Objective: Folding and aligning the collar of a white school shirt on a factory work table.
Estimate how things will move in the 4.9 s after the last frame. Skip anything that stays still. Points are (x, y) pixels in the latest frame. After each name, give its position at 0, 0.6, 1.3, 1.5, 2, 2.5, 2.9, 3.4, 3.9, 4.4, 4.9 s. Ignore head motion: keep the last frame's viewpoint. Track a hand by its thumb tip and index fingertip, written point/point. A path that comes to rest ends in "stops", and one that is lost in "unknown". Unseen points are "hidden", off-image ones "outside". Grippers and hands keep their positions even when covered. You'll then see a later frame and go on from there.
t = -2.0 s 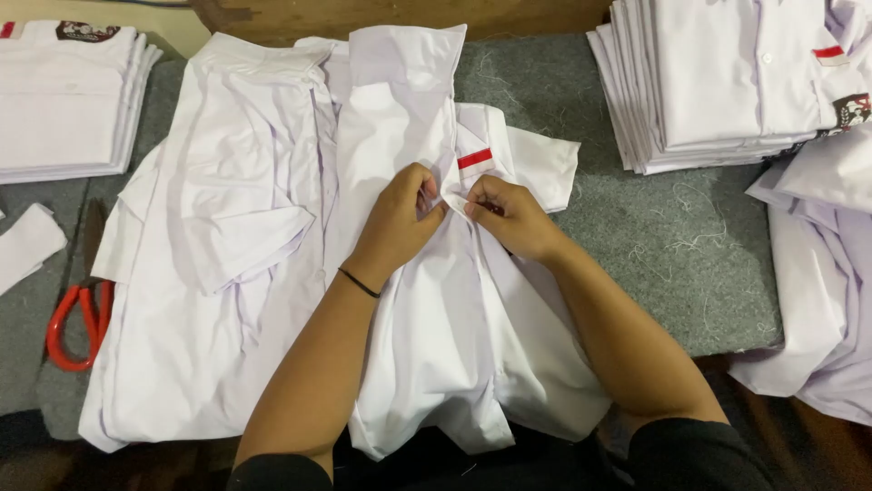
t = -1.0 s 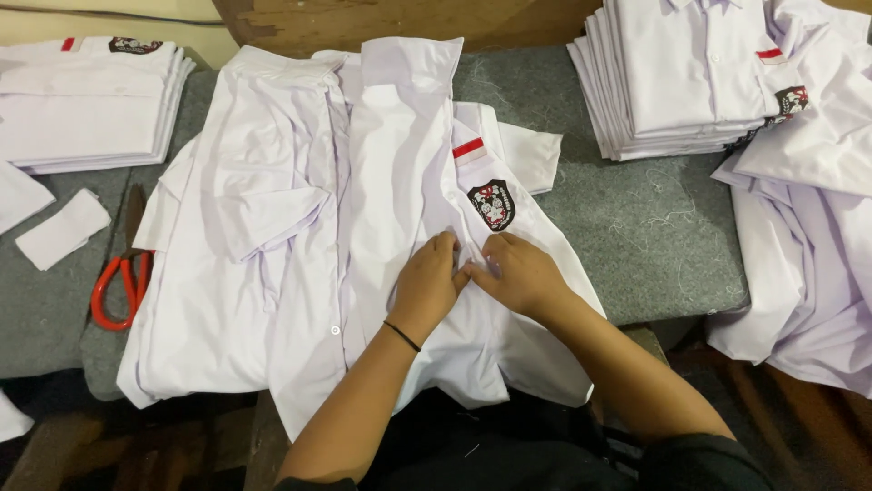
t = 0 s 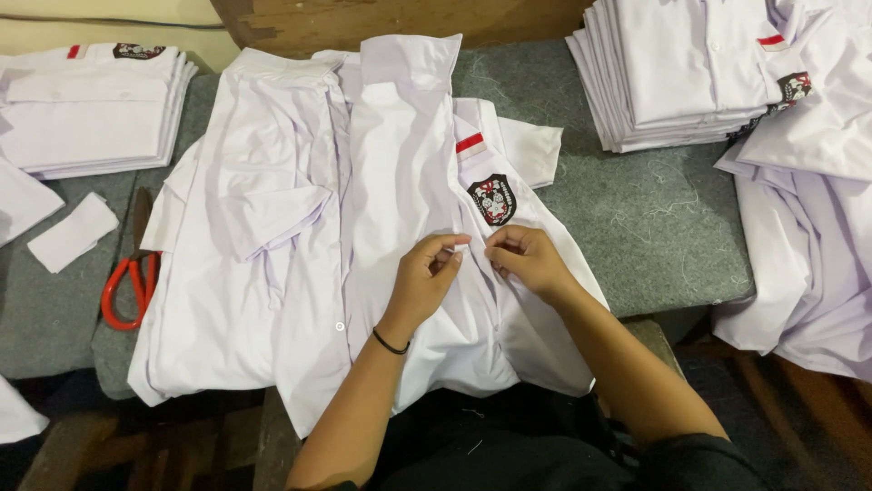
left hand: (458, 252)/(468, 241) (480, 261)/(468, 245) (479, 259)/(468, 247) (481, 260)/(468, 249) (465, 254)/(464, 246) (466, 252)/(464, 248) (467, 253)/(463, 248) (463, 256)/(463, 246) (468, 257)/(470, 249) (466, 257)/(466, 267) (470, 254)/(474, 261)

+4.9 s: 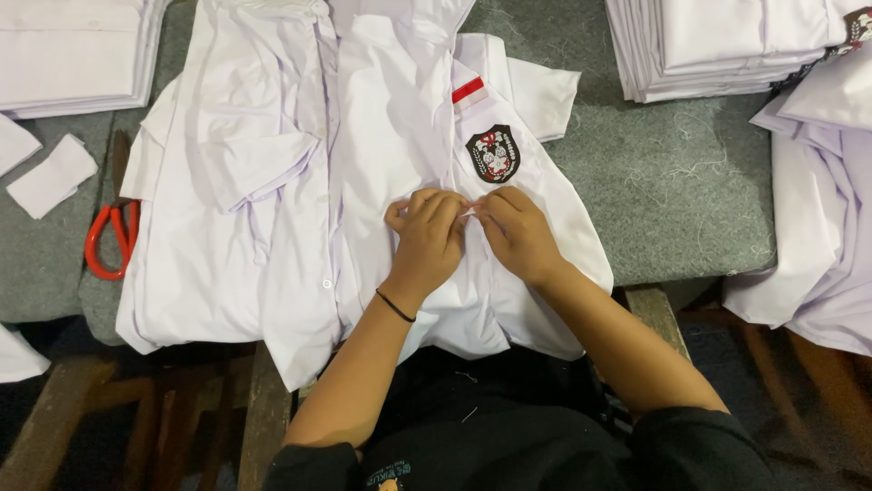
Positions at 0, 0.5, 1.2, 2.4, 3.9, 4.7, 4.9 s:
left hand: (462, 212)/(466, 220) (462, 209)/(466, 215) (489, 278)/(469, 273) (462, 269)/(444, 260) (470, 284)/(468, 250) stops
right hand: (477, 208)/(477, 212) (477, 212)/(479, 210) (509, 274)/(523, 278) (505, 278)/(494, 255) (484, 282)/(486, 277) (480, 281)/(480, 278) (475, 284)/(476, 275)

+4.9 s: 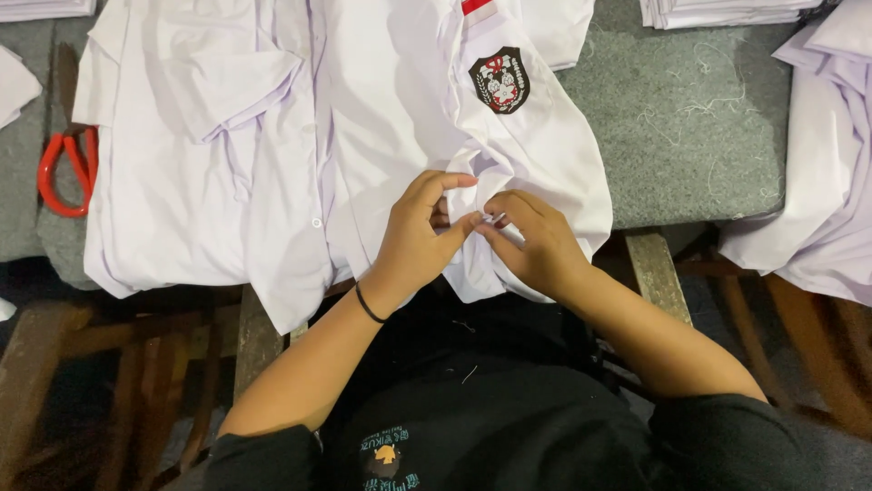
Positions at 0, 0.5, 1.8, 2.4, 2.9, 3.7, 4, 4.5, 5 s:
white school shirt with chest badge: (456, 115) (455, 115) (453, 111) (449, 114) (449, 115) (445, 116) (442, 115) (411, 152) (405, 160)
left hand: (477, 216)/(470, 182) (473, 215)/(484, 181) (479, 221)/(480, 237) (474, 219)/(475, 226) (476, 217)/(470, 222) (478, 217)/(467, 217) (460, 225)/(454, 220) (350, 251)/(334, 234) (402, 91)/(380, 40)
right hand: (481, 222)/(483, 212) (484, 224)/(481, 214) (497, 210)/(498, 222) (493, 210)/(493, 222) (489, 210)/(489, 212) (485, 212)/(488, 216) (502, 191)/(508, 180) (530, 121)/(527, 108) (555, 30)/(570, 0)

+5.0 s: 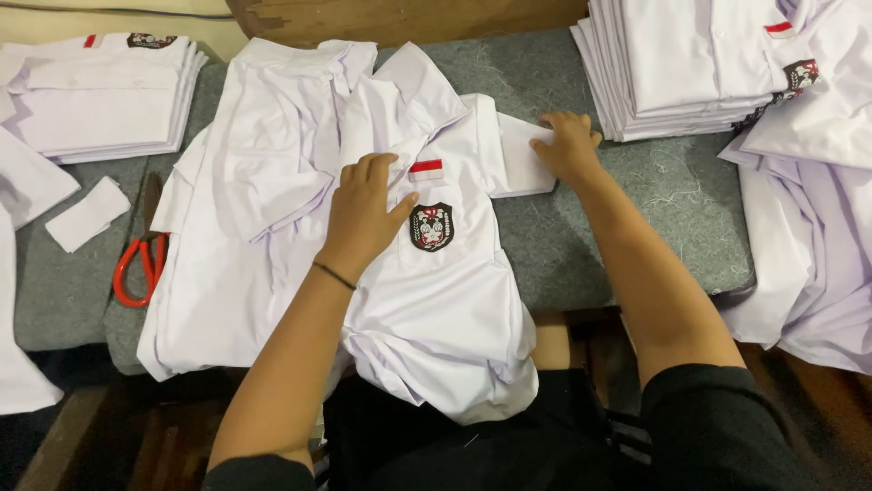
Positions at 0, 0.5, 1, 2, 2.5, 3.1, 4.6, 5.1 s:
white school shirt with chest badge: (416, 248) (475, 249) (475, 247) (469, 232) stops
left hand: (411, 197)/(395, 162) (446, 220)/(432, 222) (474, 189)/(458, 164) (421, 111)/(433, 88) (427, 114)/(433, 91) (425, 109)/(431, 98) (413, 95)/(415, 86) (407, 93)/(406, 85)
right hand: (534, 145)/(543, 123) (671, 92)/(666, 95) (499, 122)/(509, 115) (507, 83)/(513, 60) (515, 114)/(521, 79) (483, 102)/(477, 99) (492, 119)/(494, 114) (495, 108)/(487, 109)

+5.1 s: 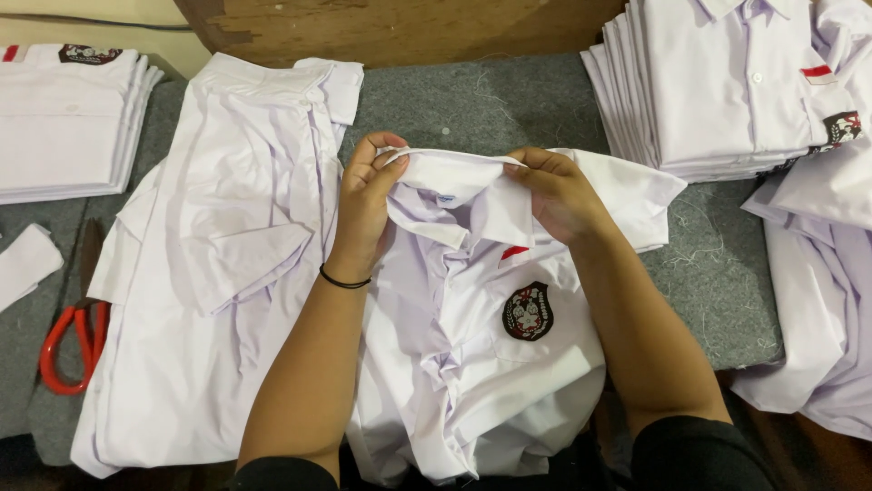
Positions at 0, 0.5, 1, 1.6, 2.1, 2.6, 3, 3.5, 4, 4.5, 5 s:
left hand: (403, 158)/(401, 147) (394, 153)/(387, 140) (391, 152)/(384, 136) (455, 197)/(458, 182) (431, 175)/(429, 178) (448, 192)/(446, 173) (432, 182)/(443, 189) (417, 174)/(429, 172) (413, 179)/(426, 168) (430, 186)/(430, 161) (446, 214)/(437, 180)
right hand: (507, 170)/(497, 171) (507, 170)/(497, 176) (512, 172)/(506, 183) (499, 170)/(494, 179) (483, 191)/(489, 208) (498, 188)/(494, 199) (487, 195)/(477, 190) (469, 215)/(490, 189) (496, 200)/(498, 203) (494, 191)/(508, 164) (528, 159)/(517, 148)

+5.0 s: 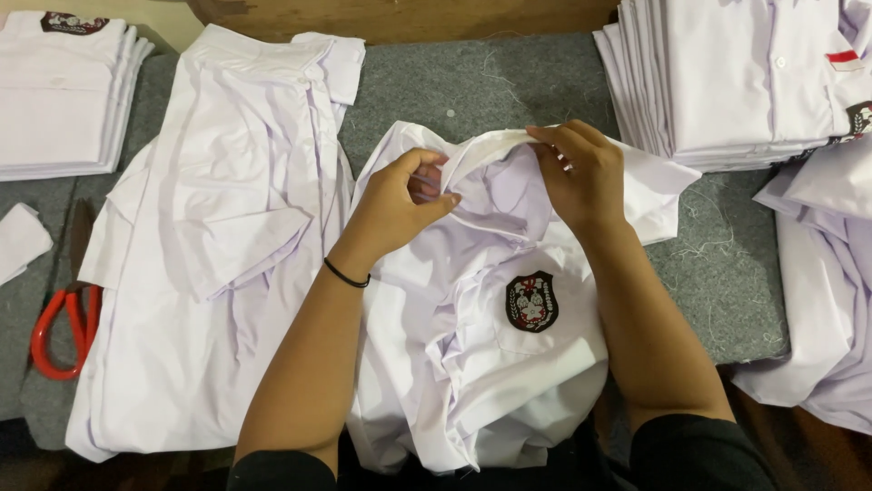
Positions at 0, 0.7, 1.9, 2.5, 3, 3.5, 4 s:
left hand: (453, 201)/(443, 164) (426, 158)/(437, 153) (461, 177)/(479, 168) (482, 191)/(494, 188) (472, 201)/(473, 173) (481, 194)/(467, 192) (488, 190)/(469, 187)
right hand: (540, 144)/(529, 132) (544, 140)/(536, 128) (536, 136)/(526, 134) (560, 120)/(553, 122) (559, 123)/(551, 123) (553, 130)/(531, 130) (522, 152)/(504, 151)

